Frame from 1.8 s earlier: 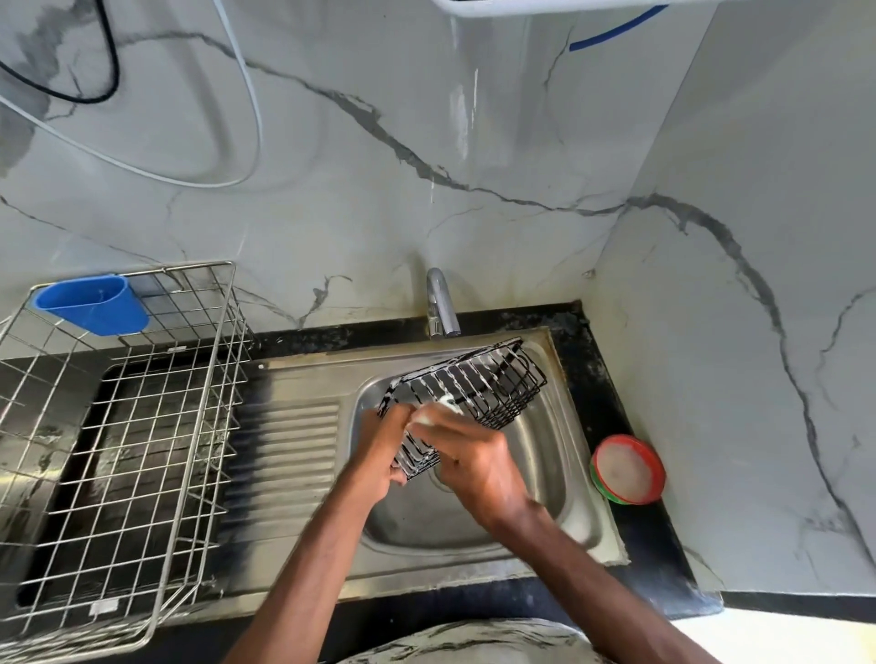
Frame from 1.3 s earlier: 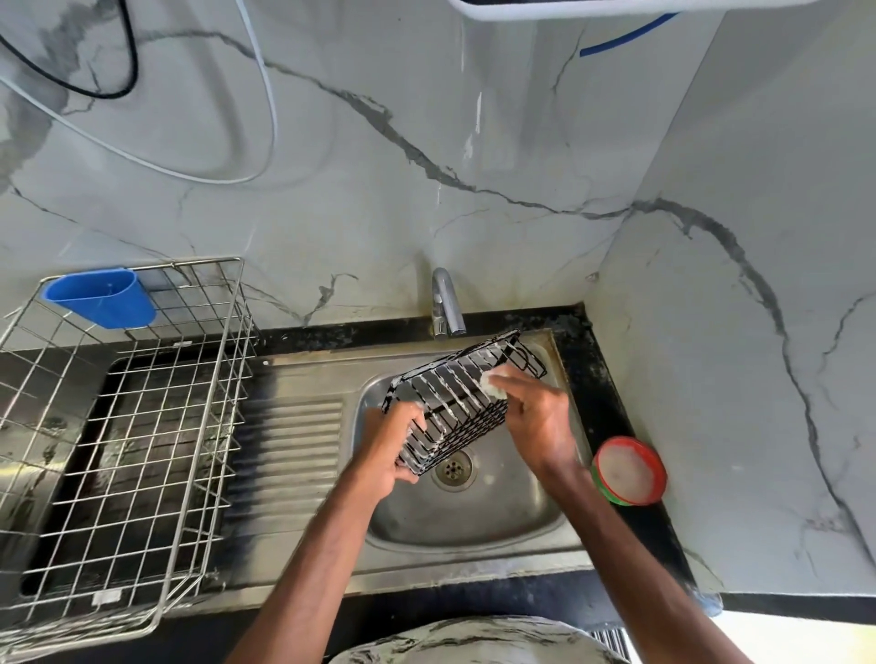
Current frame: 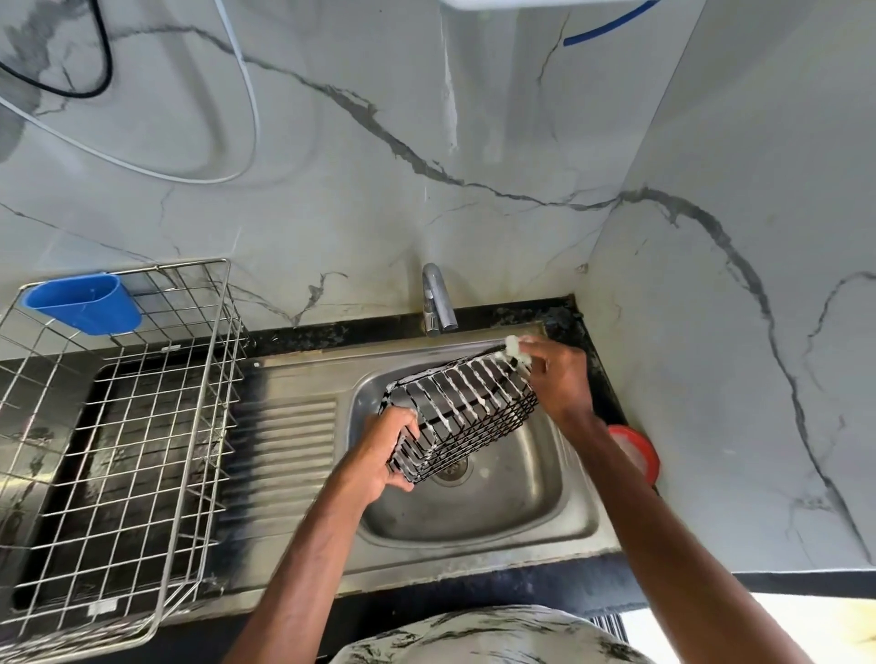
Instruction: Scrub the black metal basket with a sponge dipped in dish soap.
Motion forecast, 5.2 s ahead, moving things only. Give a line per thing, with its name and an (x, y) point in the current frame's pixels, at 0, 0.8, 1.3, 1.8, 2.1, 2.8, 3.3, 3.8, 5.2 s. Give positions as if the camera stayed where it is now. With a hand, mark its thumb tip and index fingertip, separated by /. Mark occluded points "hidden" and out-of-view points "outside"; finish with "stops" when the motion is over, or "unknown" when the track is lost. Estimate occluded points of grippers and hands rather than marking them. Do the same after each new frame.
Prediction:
pale green soapy sponge: (517, 350) (464, 381) (502, 360) (477, 369) (516, 339) (532, 351) (473, 377) (460, 383) (510, 360)
left hand: (415, 434)/(419, 432) (418, 418)/(425, 420) (420, 429)/(424, 423) (404, 436)/(408, 432) (405, 434)/(409, 443) (410, 431)/(415, 436) (423, 421)/(430, 422) (420, 381)/(428, 405) (452, 443)/(410, 407)
right hand: (538, 360)/(519, 346) (488, 411)/(451, 402) (541, 379)/(507, 364) (518, 393)/(483, 383) (542, 350)/(524, 339) (560, 367)/(543, 352) (493, 409)/(466, 399) (481, 404)/(457, 367) (511, 367)/(500, 350)

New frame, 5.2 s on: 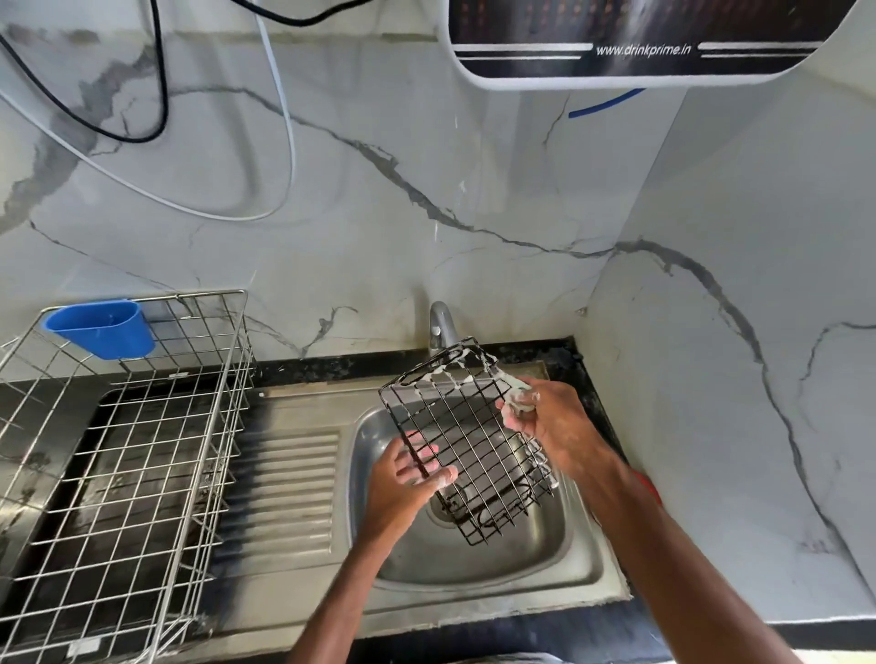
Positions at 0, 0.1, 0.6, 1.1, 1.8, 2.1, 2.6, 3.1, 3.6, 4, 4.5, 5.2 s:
black wire basket: (468, 441) (472, 444) (474, 452) (468, 452) (473, 471) (466, 476) (471, 485) (477, 467) (478, 473) (467, 468) (468, 455) (474, 470)
pale green soapy sponge: (517, 396) (520, 390) (523, 395) (511, 394) (470, 379) (438, 405) (435, 399) (438, 401) (468, 382) (456, 379) (434, 411) (490, 397)
left hand: (460, 477)/(416, 440) (460, 473)/(428, 444) (460, 471)/(421, 437) (435, 437)/(413, 439) (426, 428)/(421, 444) (426, 431)/(416, 447) (434, 421)/(419, 459) (423, 411)/(419, 444) (422, 421)/(417, 445) (416, 410)/(408, 437) (413, 404)/(414, 426) (418, 413)/(417, 436)
right hand: (518, 402)/(508, 385) (519, 402)/(510, 386) (522, 401)/(512, 391) (507, 397)/(499, 391) (487, 395)/(475, 372) (476, 412)/(436, 405) (463, 431)/(423, 401) (469, 443)/(431, 417) (514, 396)/(473, 377) (496, 411)/(454, 387) (490, 425)/(440, 412) (534, 424)/(492, 408)

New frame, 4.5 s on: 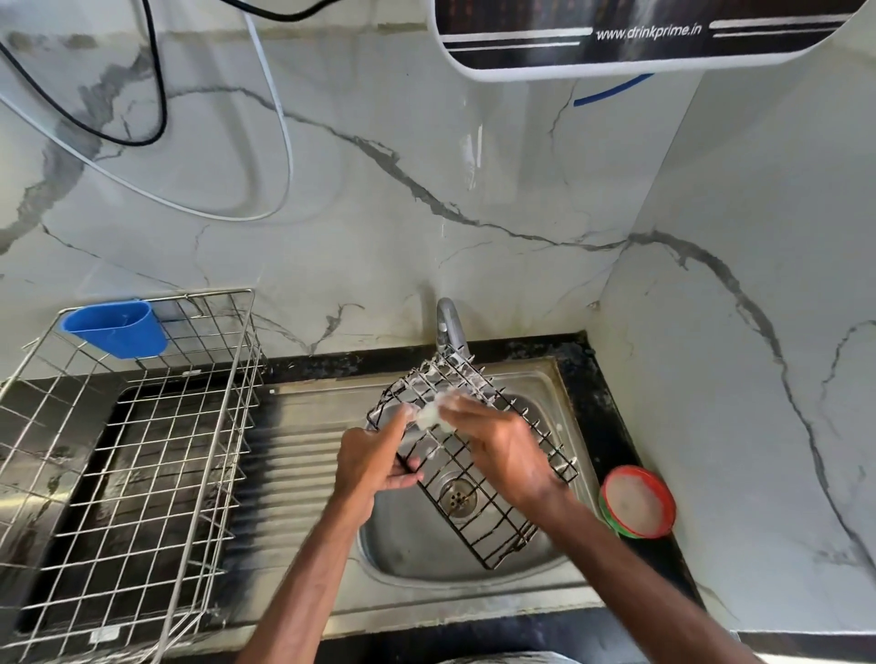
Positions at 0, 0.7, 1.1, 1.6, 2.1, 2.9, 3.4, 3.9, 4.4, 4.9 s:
black wire basket: (469, 457) (476, 472) (470, 465) (487, 460) (486, 465) (491, 458) (488, 472) (463, 463) (472, 467) (478, 474)
pale green soapy sponge: (435, 412) (494, 398) (511, 420) (484, 436) (513, 416) (460, 439) (478, 481) (483, 511) (527, 449) (531, 435)
left hand: (413, 405)/(415, 426) (419, 415)/(419, 437) (417, 409)/(415, 431) (435, 410)/(435, 421) (433, 415)/(431, 426) (424, 409)/(429, 420) (435, 418)/(434, 444) (407, 408)/(408, 444) (422, 413)/(416, 438) (421, 406)/(411, 438)
right hand: (492, 427)/(442, 412) (538, 426)/(495, 409) (558, 464)/(515, 423) (511, 478)/(471, 453) (542, 452)/(509, 429) (496, 478)/(452, 454) (511, 529)/(472, 507) (537, 555)/(490, 534) (543, 454)/(533, 428) (550, 435)/(532, 425)

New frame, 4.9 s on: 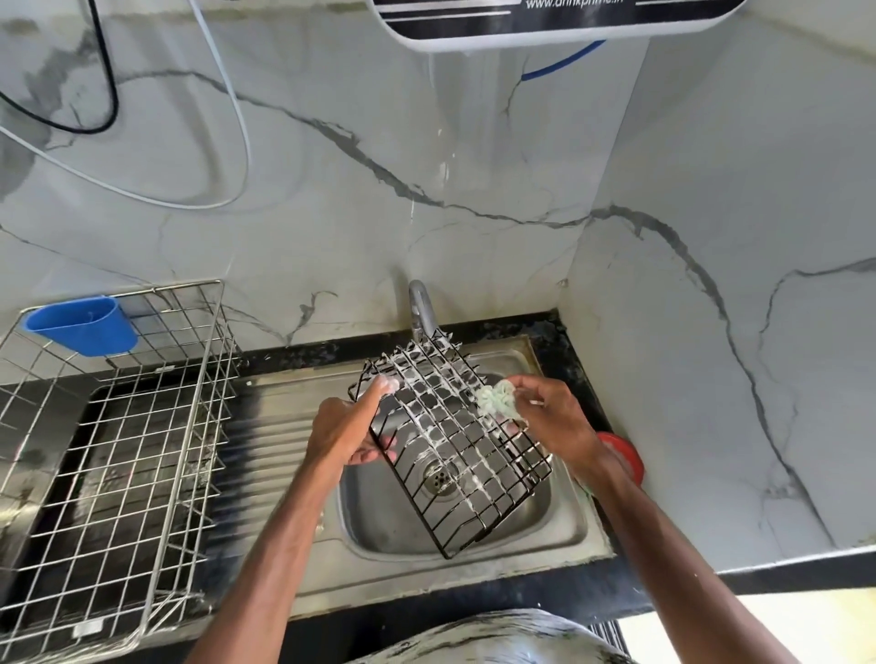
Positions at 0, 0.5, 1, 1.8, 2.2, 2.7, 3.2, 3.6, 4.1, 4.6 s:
black wire basket: (449, 441) (451, 445) (461, 436) (454, 436) (439, 430) (457, 447) (437, 436) (425, 431) (437, 432) (417, 432)
pale green soapy sponge: (498, 401) (485, 407) (506, 381) (504, 418) (511, 429) (498, 406) (467, 463) (478, 438) (422, 443) (467, 465)
left hand: (389, 378)/(384, 413) (428, 416)/(410, 425) (425, 421)/(425, 431) (429, 419)/(424, 430) (416, 418)/(413, 428) (437, 433)/(430, 444) (409, 423)/(408, 431) (401, 420)/(403, 431) (410, 422)/(418, 442) (392, 421)/(398, 436)
right hand: (517, 400)/(499, 392) (498, 410)/(484, 398) (526, 367)/(513, 366) (541, 441)/(494, 421) (546, 456)/(503, 433) (523, 425)/(490, 410) (501, 504)/(453, 482) (515, 460)/(466, 442) (460, 472)/(413, 462) (516, 498)/(463, 482)

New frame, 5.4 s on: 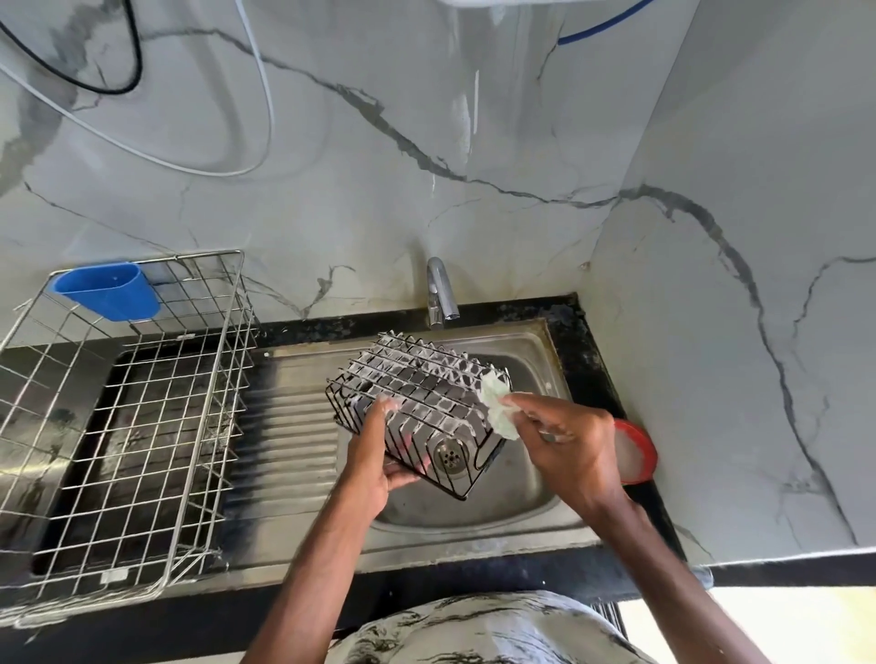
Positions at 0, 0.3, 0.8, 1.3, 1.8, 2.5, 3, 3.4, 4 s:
black wire basket: (419, 409) (429, 415) (447, 418) (453, 415) (458, 422) (452, 434) (445, 464) (429, 450) (459, 440)
pale green soapy sponge: (498, 404) (483, 399) (483, 403) (476, 379) (482, 400) (476, 366) (476, 420) (473, 418) (479, 408)
left hand: (398, 403)/(401, 415) (426, 404)/(408, 422) (465, 425)/(391, 389) (459, 442)/(414, 404) (399, 393)/(417, 347) (395, 435)/(383, 442) (410, 457)/(409, 452) (419, 434)/(420, 430) (427, 449)/(401, 440)
right hand: (518, 412)/(511, 392) (501, 408)/(494, 373) (493, 415)/(483, 390) (488, 397)/(477, 377) (498, 399)/(475, 379) (491, 373)/(474, 350) (492, 432)/(468, 400) (476, 427)/(464, 398) (479, 410)/(464, 403)

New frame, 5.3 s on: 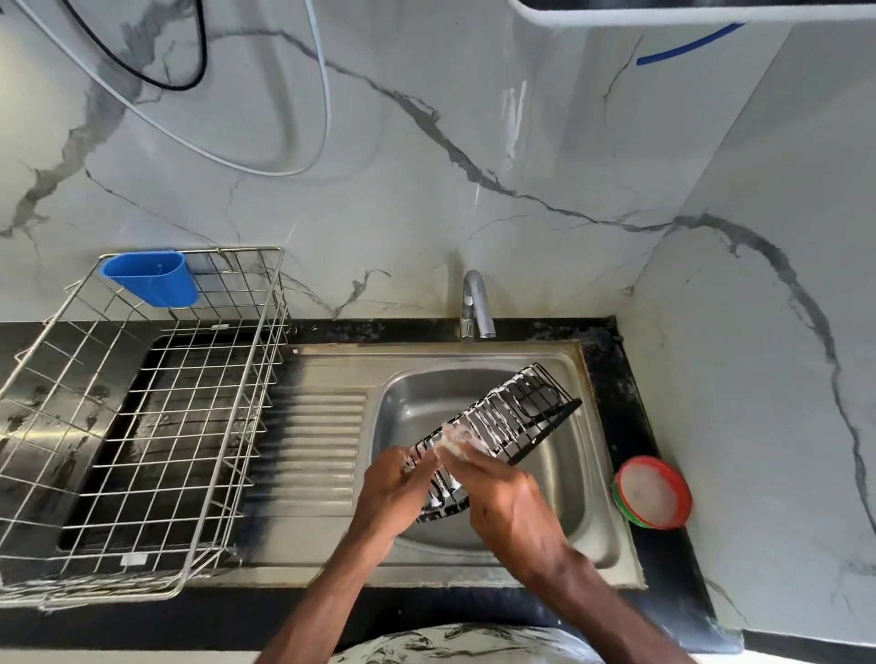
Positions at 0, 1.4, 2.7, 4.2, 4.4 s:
pale green soapy sponge: (453, 440) (446, 459) (509, 430) (506, 419) (482, 413)
left hand: (434, 449)/(418, 482) (438, 440)/(433, 467) (441, 434)/(431, 472) (467, 434)/(448, 460) (465, 431)/(445, 458)
right hand: (490, 484)/(440, 443) (483, 495)/(432, 468) (542, 458)/(497, 429) (521, 435)/(499, 405) (503, 426)/(480, 396)

